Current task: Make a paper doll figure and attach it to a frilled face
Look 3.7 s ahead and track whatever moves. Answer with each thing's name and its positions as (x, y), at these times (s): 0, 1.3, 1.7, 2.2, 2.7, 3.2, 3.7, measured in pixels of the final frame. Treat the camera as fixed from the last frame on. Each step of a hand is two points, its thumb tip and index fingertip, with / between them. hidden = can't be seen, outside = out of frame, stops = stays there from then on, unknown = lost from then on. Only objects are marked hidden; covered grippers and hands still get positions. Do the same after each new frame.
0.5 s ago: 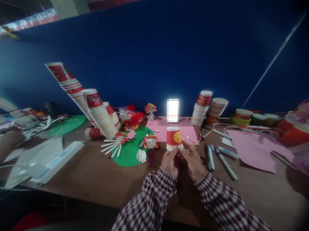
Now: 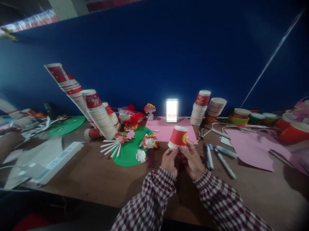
left hand: (179, 146)/(177, 147) (174, 143)/(177, 147) (175, 144)/(176, 146) (168, 142)/(171, 144) (176, 145)/(174, 148) (173, 144)/(173, 147) (165, 144)/(173, 146)
right hand: (180, 147)/(182, 140) (183, 145)/(185, 140) (183, 145)/(183, 146) stops

